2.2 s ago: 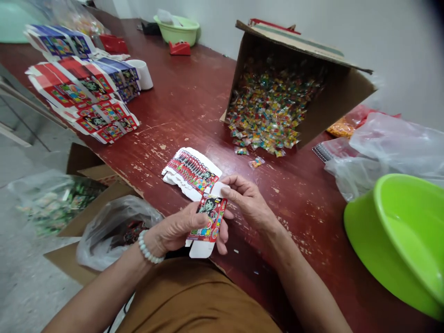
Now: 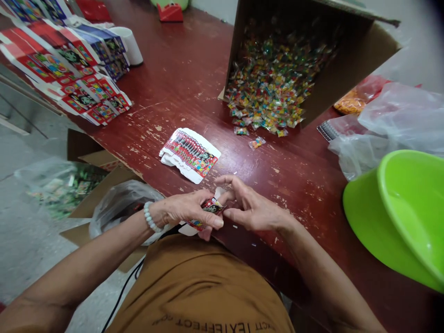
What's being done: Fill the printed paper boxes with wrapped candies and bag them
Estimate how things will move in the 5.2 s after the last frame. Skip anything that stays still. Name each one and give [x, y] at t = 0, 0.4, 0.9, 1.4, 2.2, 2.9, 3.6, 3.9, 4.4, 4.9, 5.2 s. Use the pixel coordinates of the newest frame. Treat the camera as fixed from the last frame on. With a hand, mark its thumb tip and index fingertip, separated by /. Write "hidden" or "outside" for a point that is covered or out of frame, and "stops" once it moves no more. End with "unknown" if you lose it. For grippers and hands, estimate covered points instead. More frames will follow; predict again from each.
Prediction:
red printed paper candy box: [208, 210] [207, 199] [220, 186] [220, 198] [212, 199] [213, 201] [218, 194] [215, 195] [215, 195] [212, 207] [202, 226]
left hand: [225, 226]/[216, 224] [226, 214]/[225, 204] [227, 195]/[221, 182] [219, 189]/[214, 181] [215, 174]/[229, 187] [217, 174]/[228, 176] [220, 174]/[229, 173] [218, 174]/[228, 171] [212, 172]/[226, 172] [213, 181]/[221, 174] [201, 199]/[210, 198]
right hand: [225, 217]/[213, 186] [224, 220]/[212, 175] [228, 180]/[223, 181] [228, 181]/[229, 183] [225, 185]/[220, 185] [223, 184]/[221, 185] [227, 180]/[228, 184] [224, 180]/[226, 185] [222, 185]/[223, 179] [226, 183]/[216, 178] [255, 140]/[259, 136]

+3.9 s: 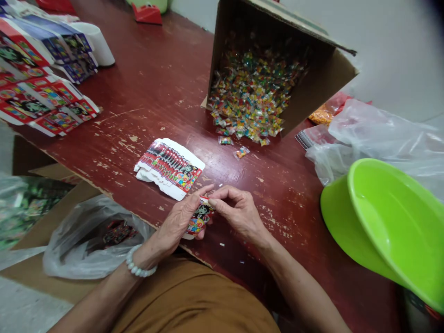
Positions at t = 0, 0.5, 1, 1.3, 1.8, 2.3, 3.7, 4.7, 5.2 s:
red printed paper candy box: [198, 218] [199, 218] [196, 232] [185, 254] [145, 268] [187, 230] [193, 227] [185, 225] [181, 227]
orange candy in clear wrapper: [241, 152] [241, 152] [241, 152] [242, 152] [210, 212] [203, 207] hidden hidden hidden
left hand: [202, 194]/[213, 187] [196, 192]/[211, 187] [197, 201]/[206, 190] [184, 223]/[194, 218] [152, 252]/[160, 231] [186, 247]/[191, 217] [190, 192]/[212, 199] [192, 197]/[203, 203] [183, 199]/[191, 196]
right hand: [209, 200]/[211, 205] [207, 206]/[207, 198] [210, 203]/[200, 197] [239, 150]/[244, 146] [212, 202]/[217, 197] [209, 201]/[211, 201] [200, 210]/[199, 209] [194, 209]/[192, 211] [183, 234]/[177, 196]

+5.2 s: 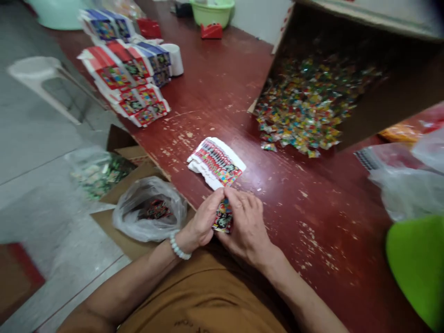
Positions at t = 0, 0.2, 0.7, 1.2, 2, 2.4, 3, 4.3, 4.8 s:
red printed paper candy box: [223, 216] [206, 216] hidden hidden hidden hidden hidden hidden hidden
red printed paper candy box: [230, 174] [230, 174] [230, 174] [230, 194] [232, 208] [238, 194] [240, 216] [233, 213] [232, 241]
left hand: [230, 191]/[234, 191] [208, 188]/[220, 191] [167, 184]/[160, 170] [226, 183]/[232, 180] [248, 222]/[248, 218] [253, 202]/[246, 190] [247, 203]/[245, 198] [243, 187]/[251, 190] [239, 223]/[241, 223]
right hand: [221, 223]/[224, 188] [201, 231]/[203, 189] [223, 176]/[239, 160] [251, 175]/[249, 175] [258, 188]/[248, 176] [251, 191]/[250, 199] [254, 199]/[252, 202] [251, 197]/[248, 203] [262, 149]/[260, 142]

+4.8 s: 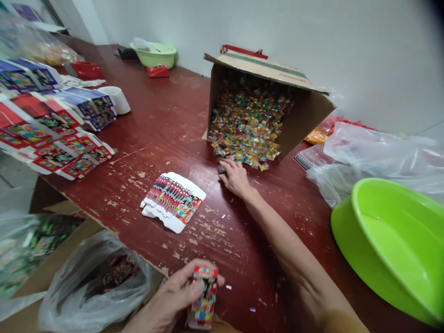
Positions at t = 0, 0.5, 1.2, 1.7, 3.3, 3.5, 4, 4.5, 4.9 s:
red printed paper candy box: [203, 297] [163, 301] [204, 265] [198, 259] [101, 265] hidden hidden hidden hidden
red printed paper candy box: [189, 208] [189, 208] [189, 208] [189, 208] [189, 208] [189, 208] [191, 246] [190, 271] [193, 255]
multicolored candy in clear wrapper: [222, 169] [234, 182] [212, 245] hidden hidden hidden hidden hidden hidden
left hand: [202, 275]/[209, 269] [165, 290]/[177, 274] [209, 271]/[213, 244] [208, 262]/[215, 243] [115, 254]/[116, 242] [93, 259]/[94, 246] [181, 252]/[195, 236] [197, 299]/[212, 274] [212, 270]/[213, 249]
right hand: [221, 176]/[218, 169] [233, 186]/[227, 177] [220, 245]/[212, 240] [209, 256]/[209, 260] [195, 210]/[204, 192] [189, 209]/[202, 191] [205, 220]/[206, 217] [205, 237]/[201, 229] [204, 244]/[208, 219]

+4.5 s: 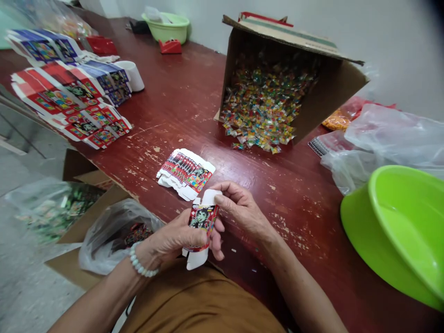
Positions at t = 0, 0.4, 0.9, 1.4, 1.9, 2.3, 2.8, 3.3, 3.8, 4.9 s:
red printed paper candy box: [201, 226] [203, 215] [205, 228] [208, 234] [214, 233] [211, 214] [220, 213] [218, 225] [211, 222] [212, 221]
left hand: [208, 241]/[220, 230] [221, 227]/[221, 214] [226, 243]/[221, 234] [226, 252]/[216, 246] [230, 259]/[228, 242] [234, 223]/[224, 217] [221, 213]/[206, 190] [220, 209]/[215, 206] [214, 194]/[224, 201] [218, 195]/[224, 193]
right hand: [216, 197]/[211, 193] [214, 205]/[218, 185] [218, 223]/[217, 223] [238, 245]/[208, 200] [232, 257]/[204, 206] [223, 213]/[218, 195] [228, 201]/[233, 185] [224, 207]/[226, 197] [222, 203]/[221, 207] [222, 210]/[218, 212]

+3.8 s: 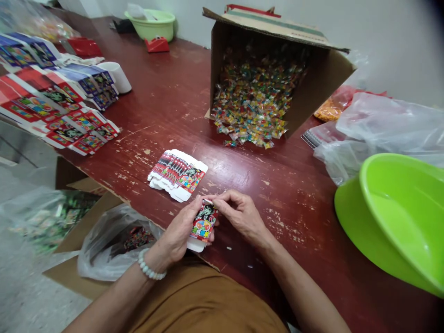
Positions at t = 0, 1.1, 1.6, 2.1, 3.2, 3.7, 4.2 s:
red printed paper candy box: [204, 223] [205, 221] [197, 242] [178, 228] [193, 225] stops
orange and green wrapped candy: hidden hidden [264, 143] [237, 169] hidden hidden hidden
left hand: [205, 194]/[217, 200] [209, 195]/[216, 192] [200, 238]/[198, 239] [184, 226]/[190, 218] [203, 203]/[208, 203] [193, 195]/[210, 196] [198, 192]/[208, 190]
right hand: [213, 203]/[212, 206] [212, 210]/[209, 212] [262, 146]/[264, 140] [242, 163]/[240, 165] [199, 213]/[204, 208] [206, 212]/[213, 195] [205, 207]/[206, 197]

